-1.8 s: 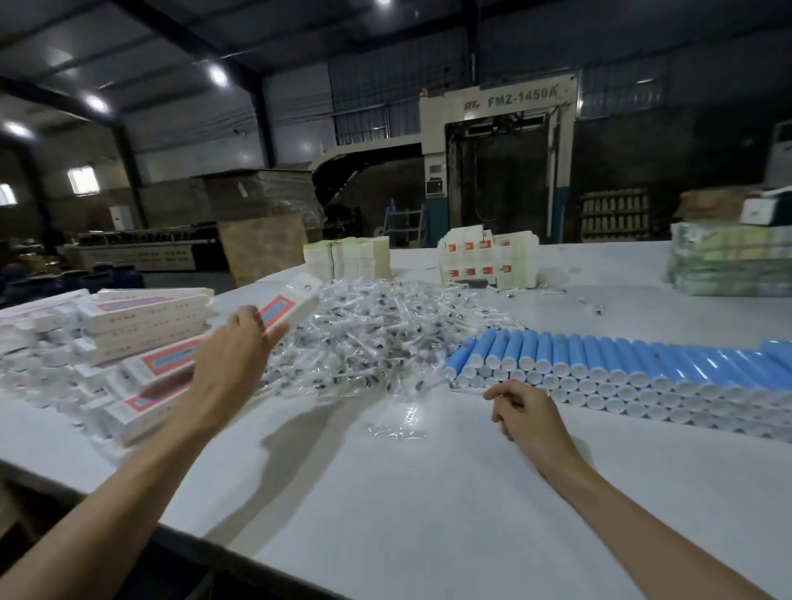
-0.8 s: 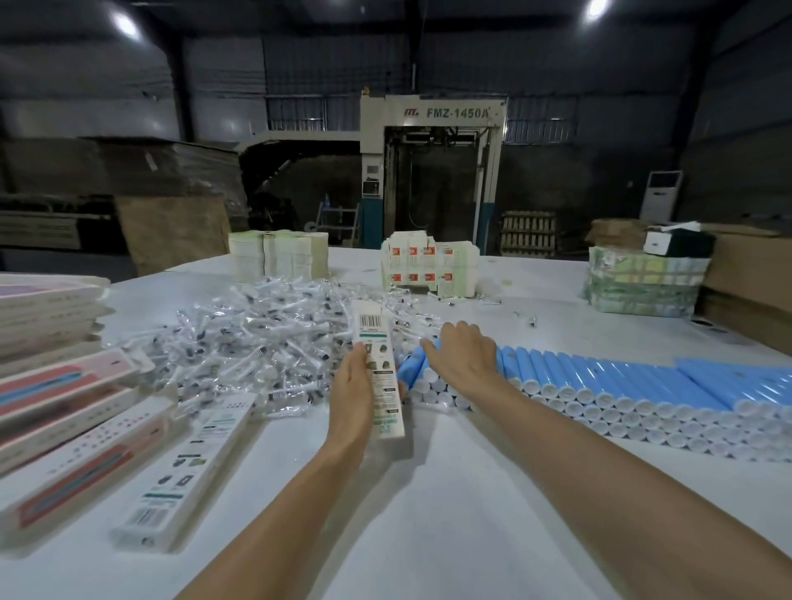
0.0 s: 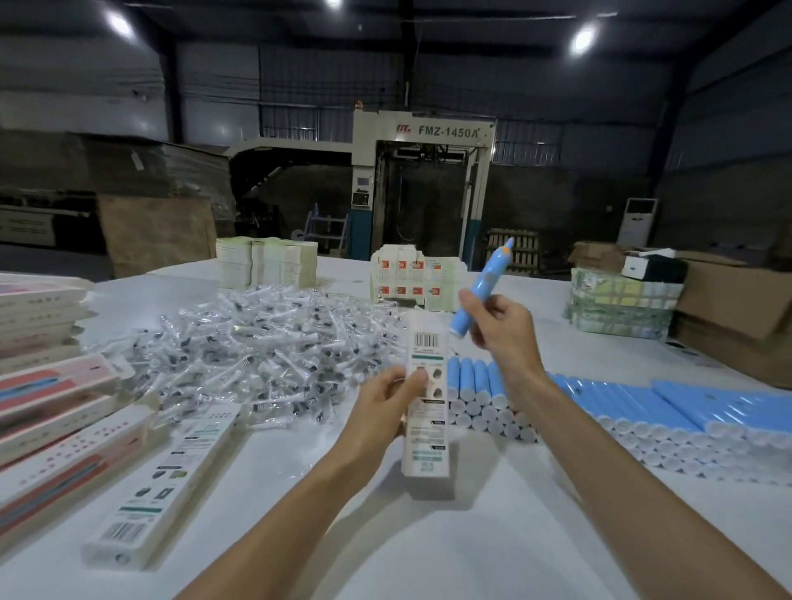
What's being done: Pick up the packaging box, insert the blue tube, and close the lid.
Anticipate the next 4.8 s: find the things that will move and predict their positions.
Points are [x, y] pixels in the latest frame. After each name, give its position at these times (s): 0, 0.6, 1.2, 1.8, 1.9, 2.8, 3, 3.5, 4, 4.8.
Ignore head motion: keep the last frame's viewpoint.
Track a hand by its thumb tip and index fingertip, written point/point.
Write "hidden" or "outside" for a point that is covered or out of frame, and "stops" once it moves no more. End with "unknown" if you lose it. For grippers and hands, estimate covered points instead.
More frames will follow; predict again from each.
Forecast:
white and pink toothbrush box: [427, 401] [474, 459] [470, 456] [325, 362] [292, 358] [283, 373] [280, 372] [331, 386] [460, 404] [475, 425]
blue tube: [483, 287] [501, 319] [478, 335] hidden hidden hidden hidden hidden hidden hidden
wrapped white brush head: hidden hidden hidden hidden hidden hidden hidden [391, 358] [467, 302] hidden
left hand: [420, 372]/[428, 374] [476, 431]/[448, 349] [475, 424]/[450, 362] [325, 338]/[296, 284] [293, 330]/[256, 277] [275, 348]/[234, 299] [271, 348]/[232, 298] [327, 361]/[295, 317] [465, 375]/[442, 324] [475, 386]/[460, 332]
right hand: [464, 289]/[469, 320] [476, 322]/[475, 338] [450, 352]/[484, 382] [386, 388]/[381, 387] [336, 431]/[337, 421] [348, 410]/[339, 414] [328, 403]/[330, 406] [386, 360]/[387, 347] [465, 300]/[467, 278] [493, 364]/[496, 327]

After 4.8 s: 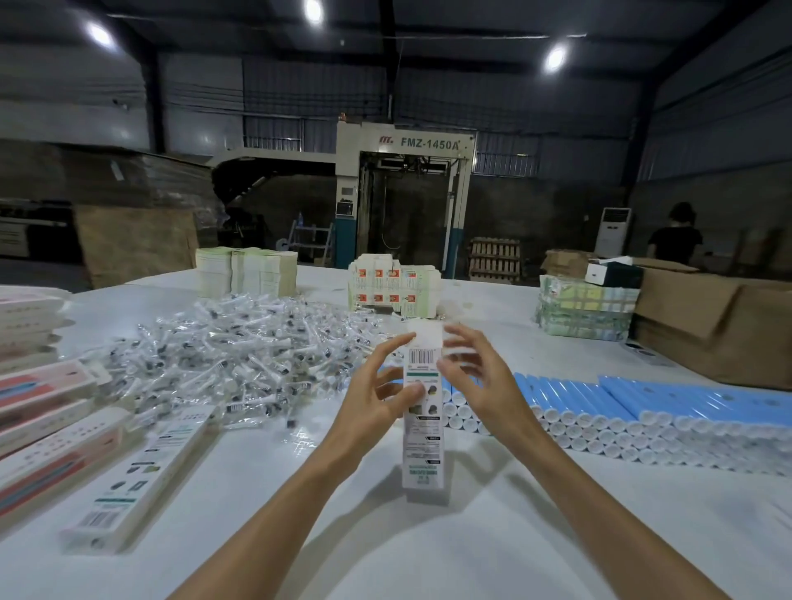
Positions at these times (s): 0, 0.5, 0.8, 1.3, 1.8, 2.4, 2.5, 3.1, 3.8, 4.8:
white and pink toothbrush box: [423, 414] [442, 448] [448, 451] [449, 458] [445, 466] [445, 474] [444, 470] [446, 475] [448, 478] [525, 441]
left hand: [424, 380]/[412, 333] [447, 406]/[440, 368] [450, 408]/[439, 375] [456, 411]/[448, 374] [453, 418]/[449, 377] [456, 426]/[446, 385] [454, 423]/[443, 383] [457, 426]/[439, 383] [459, 425]/[446, 386] [495, 401]/[479, 368]
right hand: [440, 360]/[443, 327] [454, 390]/[450, 385] [462, 378]/[460, 358] [473, 355]/[453, 367] [468, 366]/[454, 379] [479, 391]/[463, 380] [477, 381]/[461, 377] [465, 380]/[458, 386] [464, 398]/[457, 393] [541, 427]/[519, 433]

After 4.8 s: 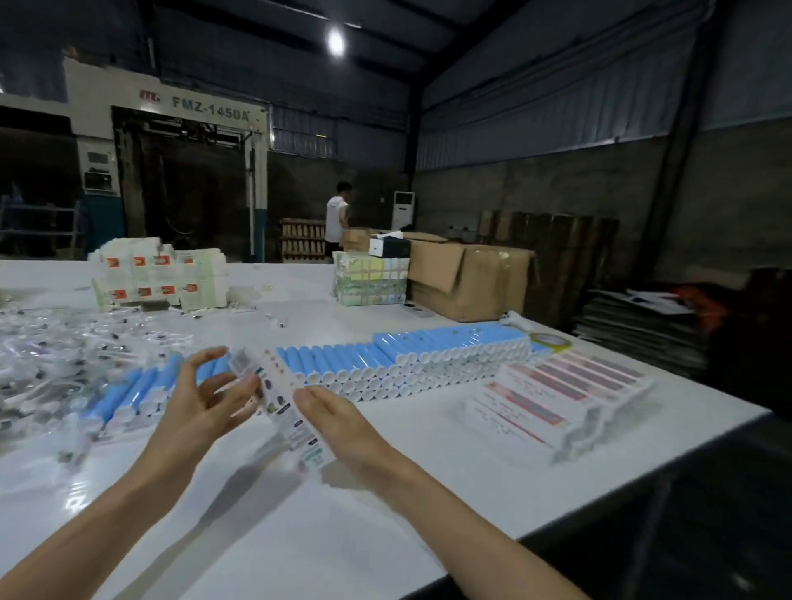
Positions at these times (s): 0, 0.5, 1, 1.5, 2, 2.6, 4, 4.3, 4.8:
white and pink toothbrush box: [285, 408] [560, 333] [589, 354] hidden hidden hidden hidden hidden hidden
white and pink toothbrush box: outside outside outside outside outside outside [136, 422] [155, 441] [154, 445]
blue tube: hidden hidden hidden hidden hidden hidden [322, 290] [226, 263] [231, 312]
left hand: [249, 378]/[232, 349] [287, 439]/[304, 419] [298, 426]/[319, 438] [229, 426]/[245, 415] outside outside [200, 390]/[150, 325] [215, 412]/[177, 340] [211, 410]/[162, 362]
right hand: [296, 392]/[281, 403] [564, 339]/[579, 329] [593, 359]/[609, 350] [343, 364]/[344, 371] [178, 449]/[168, 460] [190, 438]/[174, 447] [314, 297]/[321, 293] [214, 258]/[208, 265] [213, 320]/[219, 320]

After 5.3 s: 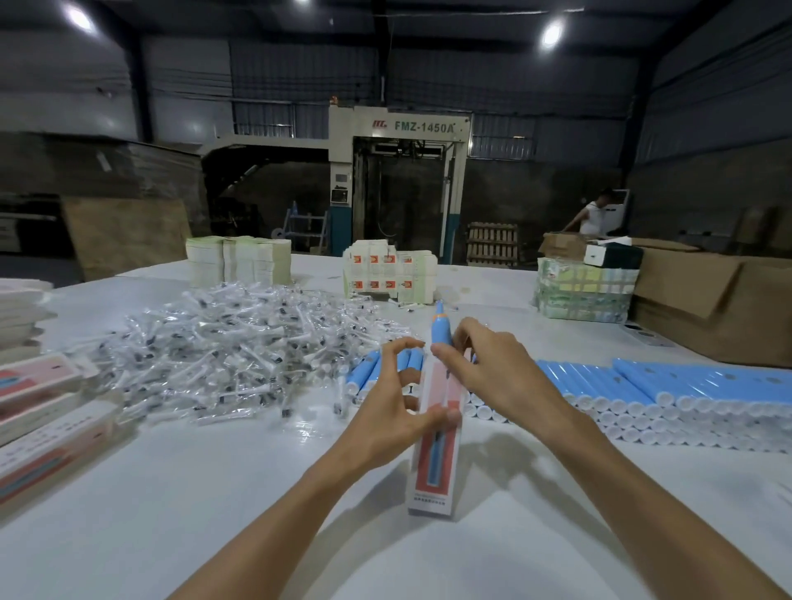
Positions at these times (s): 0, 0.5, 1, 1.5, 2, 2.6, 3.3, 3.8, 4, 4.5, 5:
white and pink toothbrush box: [437, 435] [249, 371] [196, 378] [195, 377] [261, 392] [432, 420] [427, 419] [430, 419] [437, 423] [450, 433] [451, 445]
wrapped white brush head: hidden hidden hidden hidden [353, 343] [447, 308] [420, 332] hidden hidden hidden hidden
left hand: [458, 407]/[421, 346] [275, 336]/[227, 289] [219, 347]/[167, 322] [223, 347]/[168, 318] [289, 361]/[248, 324] [449, 390]/[413, 339] [448, 388]/[405, 334] [440, 383]/[416, 337] [438, 381]/[418, 344] [445, 379]/[439, 360] [453, 387]/[447, 361]
right hand: [435, 343]/[459, 351] [373, 358]/[369, 360] [265, 349]/[266, 345] [290, 347]/[287, 341] [358, 340]/[353, 333] [445, 310]/[451, 268] [423, 330]/[423, 326] [442, 356]/[450, 327] [436, 368]/[437, 345] [451, 366]/[448, 354] [462, 341]/[452, 342]

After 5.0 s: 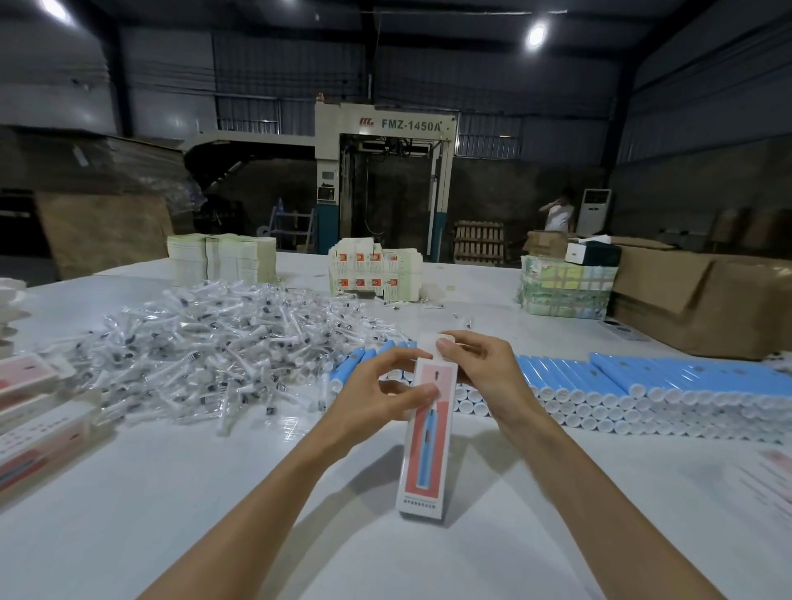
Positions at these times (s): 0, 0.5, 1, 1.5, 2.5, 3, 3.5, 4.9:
white and pink toothbrush box: [428, 437] [421, 443] [421, 439] [421, 442] [431, 427] [515, 397] outside hidden
white and pink toothbrush box: [37, 449] [37, 449] [37, 449] [37, 449] [37, 449] hidden hidden outside
left hand: [432, 381]/[427, 356] [432, 383]/[421, 355] [431, 383]/[410, 351] [432, 384]/[424, 343] [417, 374]/[400, 354] [439, 405]/[434, 381] [440, 420]/[448, 409] [102, 409]/[74, 387]
right hand: [442, 337]/[432, 337] [444, 348]/[431, 346] [442, 352]/[434, 351] [447, 359]/[438, 358] [424, 365]/[433, 342] [514, 423]/[523, 378] outside [428, 418]/[420, 422]

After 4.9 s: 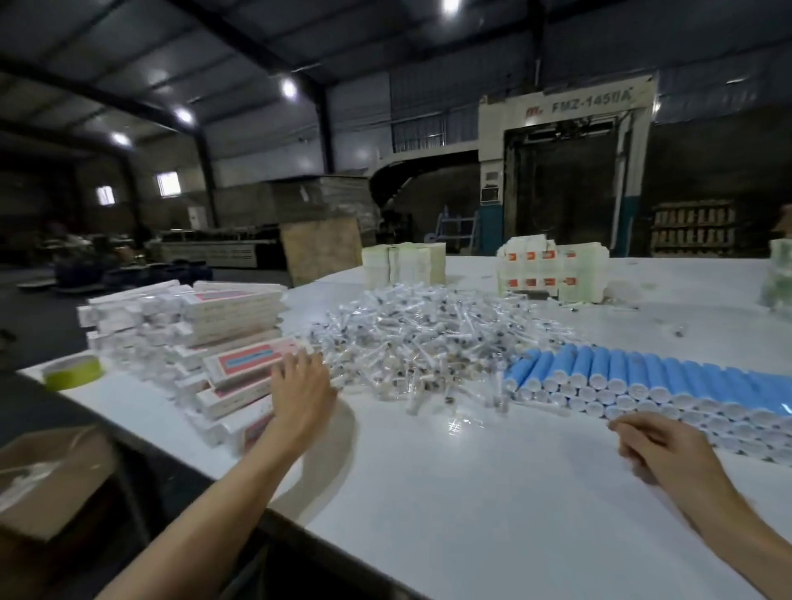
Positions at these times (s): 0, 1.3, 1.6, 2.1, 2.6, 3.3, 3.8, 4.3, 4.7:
white and pink toothbrush box: [266, 414] [596, 402] [591, 396] [601, 405] [604, 430] [602, 434] [546, 413] [395, 351] [393, 353]
blue tube: hidden hidden outside outside [616, 300] [625, 315] hidden hidden hidden
left hand: [333, 379]/[316, 360] [584, 368]/[552, 320] [580, 364]/[545, 331] [600, 375]/[555, 341] [620, 401]/[574, 353] [627, 402]/[575, 345] [580, 369]/[538, 332] [408, 316]/[389, 300] [408, 321]/[390, 307]
right hand: [622, 434]/[612, 436] outside outside outside [603, 293]/[610, 297] [605, 334]/[617, 279] [595, 320]/[585, 329] [423, 391]/[427, 403] [437, 355]/[422, 376]

